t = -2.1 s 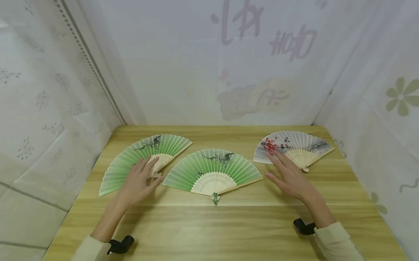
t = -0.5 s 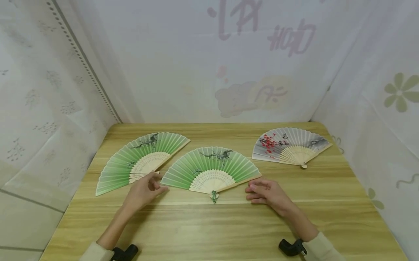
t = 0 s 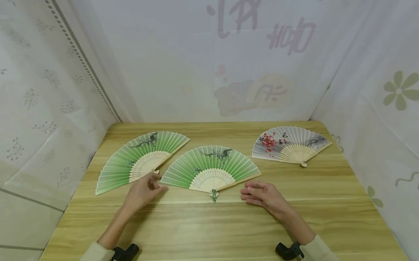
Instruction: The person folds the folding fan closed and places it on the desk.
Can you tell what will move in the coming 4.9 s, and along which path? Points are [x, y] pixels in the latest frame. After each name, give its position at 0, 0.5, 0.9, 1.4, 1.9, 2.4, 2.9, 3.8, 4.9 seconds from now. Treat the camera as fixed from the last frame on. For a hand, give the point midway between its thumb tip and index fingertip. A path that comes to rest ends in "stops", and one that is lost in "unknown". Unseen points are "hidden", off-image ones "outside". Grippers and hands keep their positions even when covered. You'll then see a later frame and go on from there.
right hand: [241, 189] [240, 188] [236, 188] [231, 188] [227, 188] [228, 186] [229, 185] [229, 186] [234, 181]

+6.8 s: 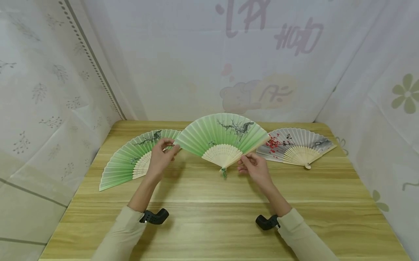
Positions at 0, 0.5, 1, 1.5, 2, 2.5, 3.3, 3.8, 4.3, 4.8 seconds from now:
left hand: [171, 144] [174, 141] [174, 139] [175, 138] [177, 135] [179, 133] [185, 130] [189, 130] [195, 135] [198, 136]
right hand: [236, 159] [234, 158] [231, 157] [230, 156] [228, 155] [227, 155] [225, 155] [223, 155] stops

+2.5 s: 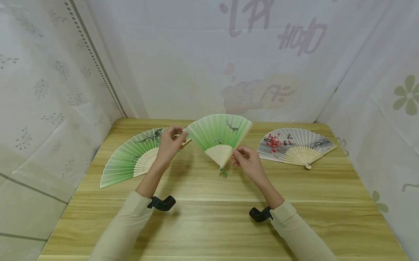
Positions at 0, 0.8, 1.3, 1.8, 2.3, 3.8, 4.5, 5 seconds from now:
left hand: [181, 131] [186, 128] [191, 129] [196, 134] [199, 135] [204, 135] stops
right hand: [228, 154] [226, 154] [224, 154] [223, 154] [222, 154] [219, 155] [218, 155] [216, 158]

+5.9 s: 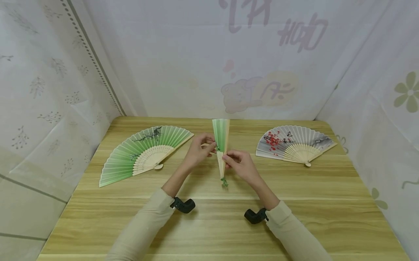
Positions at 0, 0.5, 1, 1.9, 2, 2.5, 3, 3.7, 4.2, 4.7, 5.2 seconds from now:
green folding fan with tassel: [221, 146] [221, 146] [220, 146] [221, 146] [221, 146] [219, 146] [218, 147] [220, 150] [220, 153] stops
left hand: [210, 143] [212, 146] [211, 146] [213, 146] [213, 147] [213, 148] [213, 148] [211, 151] [212, 154] [212, 156] [213, 159]

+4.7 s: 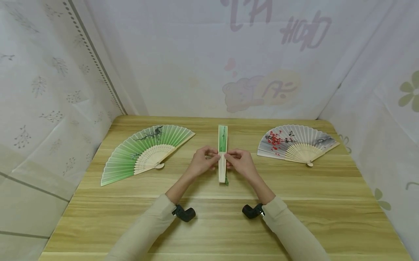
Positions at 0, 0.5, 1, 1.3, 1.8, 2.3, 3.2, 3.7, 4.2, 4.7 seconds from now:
left hand: [213, 156] [214, 159] [214, 161] [214, 161] [214, 162] [210, 159] [196, 156] [181, 155] [165, 156] [144, 161]
right hand: [219, 156] [220, 157] [219, 159] [219, 160] [221, 161] [223, 159] [218, 154] [208, 151] [196, 151] [183, 152]

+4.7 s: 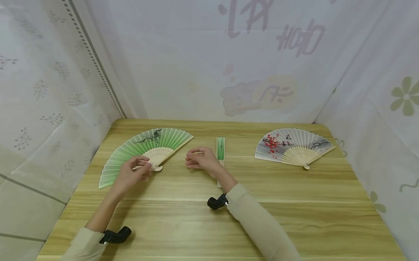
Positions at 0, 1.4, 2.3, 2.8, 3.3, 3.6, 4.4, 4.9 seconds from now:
green folding fan without tassel: [145, 151] [145, 151] [146, 151] [146, 151] [146, 146] [151, 139] [182, 126] [205, 123]
left hand: [143, 163] [98, 186] [94, 187] [94, 188] [93, 186] [98, 176] [127, 151] [149, 140]
right hand: [182, 154] [162, 155] [163, 156] [162, 156] [164, 151] [169, 146] [200, 138] [223, 138]

